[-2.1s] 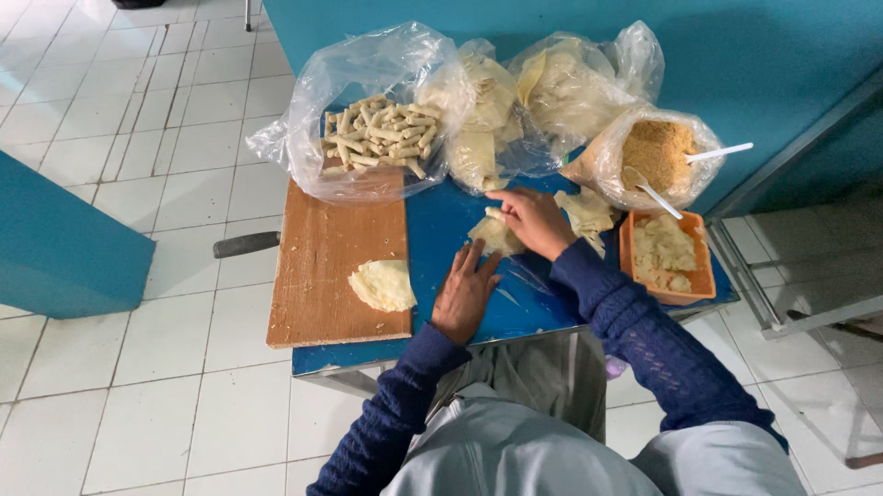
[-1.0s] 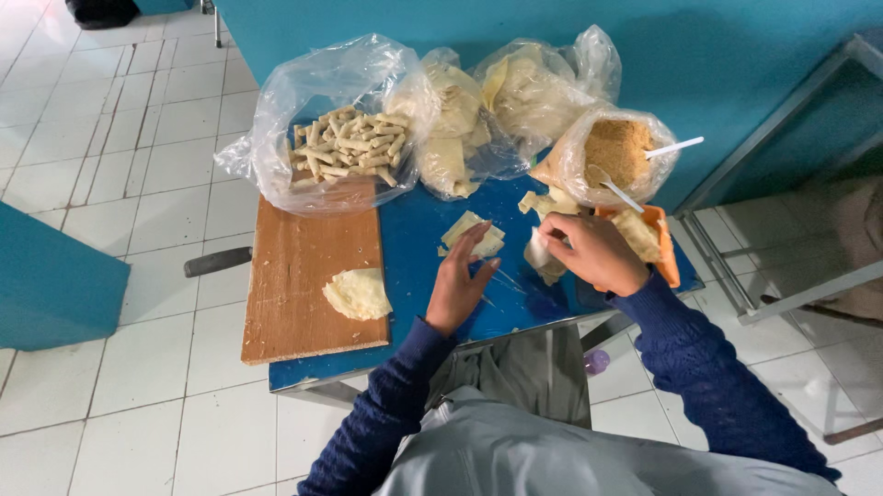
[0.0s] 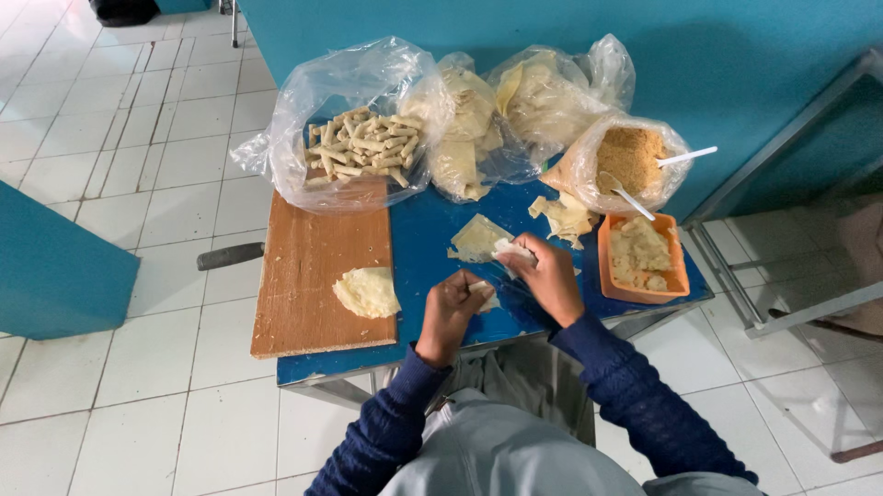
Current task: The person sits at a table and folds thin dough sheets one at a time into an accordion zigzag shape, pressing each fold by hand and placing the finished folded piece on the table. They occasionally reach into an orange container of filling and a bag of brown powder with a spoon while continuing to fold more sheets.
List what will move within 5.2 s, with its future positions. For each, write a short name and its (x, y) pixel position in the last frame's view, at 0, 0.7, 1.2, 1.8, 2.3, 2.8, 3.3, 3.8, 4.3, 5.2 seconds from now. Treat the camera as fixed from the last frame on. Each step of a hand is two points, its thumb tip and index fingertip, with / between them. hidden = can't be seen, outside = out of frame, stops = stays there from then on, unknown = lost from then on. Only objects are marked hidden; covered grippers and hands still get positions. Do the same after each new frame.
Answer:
white plastic spoon: (628, 197) (628, 197) (625, 194) (622, 192) (623, 194) (598, 195) (503, 242) (501, 241) (591, 200) (633, 187)
torn dough scrap: (512, 251) (491, 245) hidden hidden hidden hidden hidden hidden hidden hidden
left hand: (489, 288)/(487, 291) (464, 277)/(474, 248) (470, 261)/(472, 251) (459, 253)/(465, 226) (465, 251)/(461, 229) (462, 257)/(455, 236) (464, 258)/(450, 247) (463, 258)/(456, 246) (460, 262)/(449, 246) (446, 269)/(448, 247)
right hand: (500, 256)/(511, 250) (480, 259)/(486, 228) (597, 195)/(597, 194) (634, 203)/(635, 198) (640, 203)/(640, 197) (617, 210)/(615, 200) (527, 245)/(523, 240) (523, 244)/(518, 240) (611, 215)/(611, 206) (486, 278)/(467, 257)

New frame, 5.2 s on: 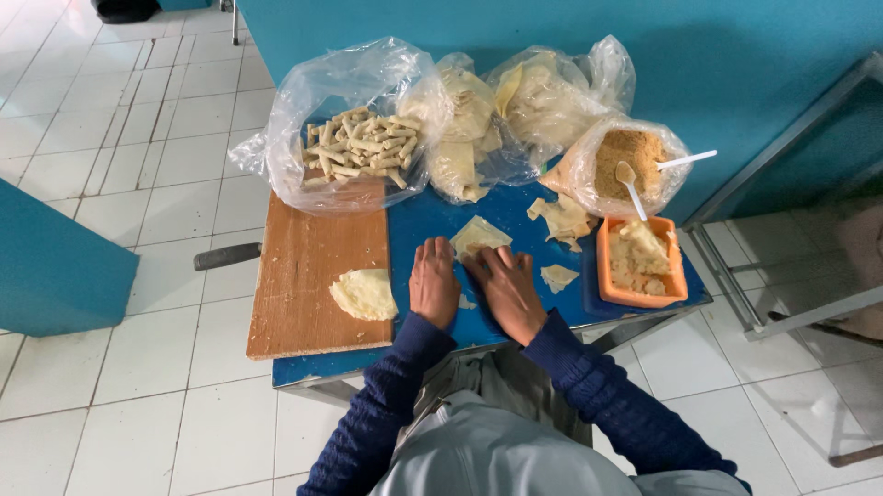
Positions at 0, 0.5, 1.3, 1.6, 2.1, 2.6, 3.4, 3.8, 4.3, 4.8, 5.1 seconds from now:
left hand: (445, 270)/(446, 248) (411, 275)/(412, 265) (456, 241)/(450, 242) (456, 242)/(451, 240) (462, 244)/(457, 244) (459, 242)/(455, 244) (468, 248)/(467, 240) (472, 246)/(473, 240) (470, 247)/(476, 240) (471, 235)/(478, 228) (475, 225)/(475, 224)
right hand: (484, 279)/(466, 258) (482, 276)/(462, 254) (482, 272)/(464, 253) (517, 247)/(512, 240) (509, 246)/(515, 243) (506, 245)/(511, 242) (497, 259)/(492, 250) (491, 236)/(493, 232) (485, 245)/(486, 240) (482, 239)/(484, 234) (480, 237)/(481, 228)

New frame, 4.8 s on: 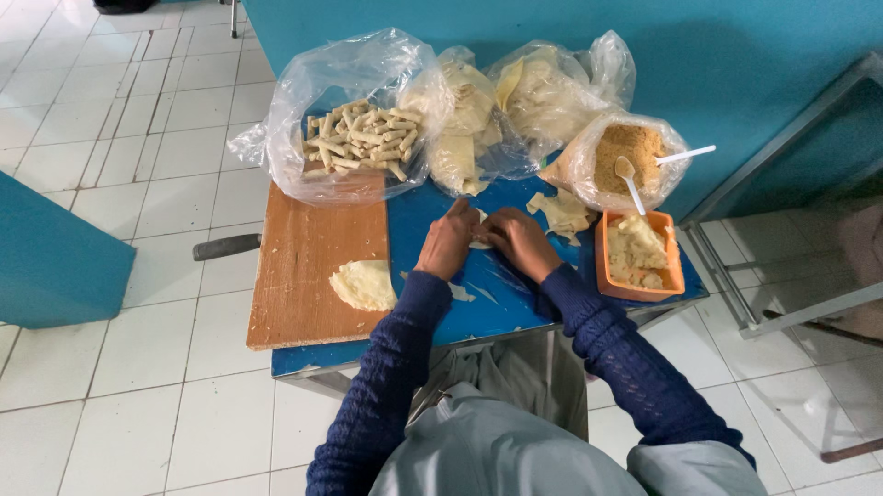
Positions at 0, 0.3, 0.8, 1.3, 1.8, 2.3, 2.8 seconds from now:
thin square dough sheet: (479, 230) (477, 227) (479, 227) (475, 220) (474, 221) (460, 149) hidden
left hand: (470, 229)/(477, 222) (474, 219)/(474, 218) (465, 226)/(476, 217) (471, 260)/(477, 237) (484, 278)/(481, 247) (486, 279)/(488, 249) (459, 253)/(467, 236)
right hand: (481, 234)/(483, 229) (479, 231)/(480, 223) (485, 231)/(480, 223) (492, 227)/(474, 201) (474, 225)/(464, 205) (475, 148)/(467, 131) (505, 198)/(490, 192)

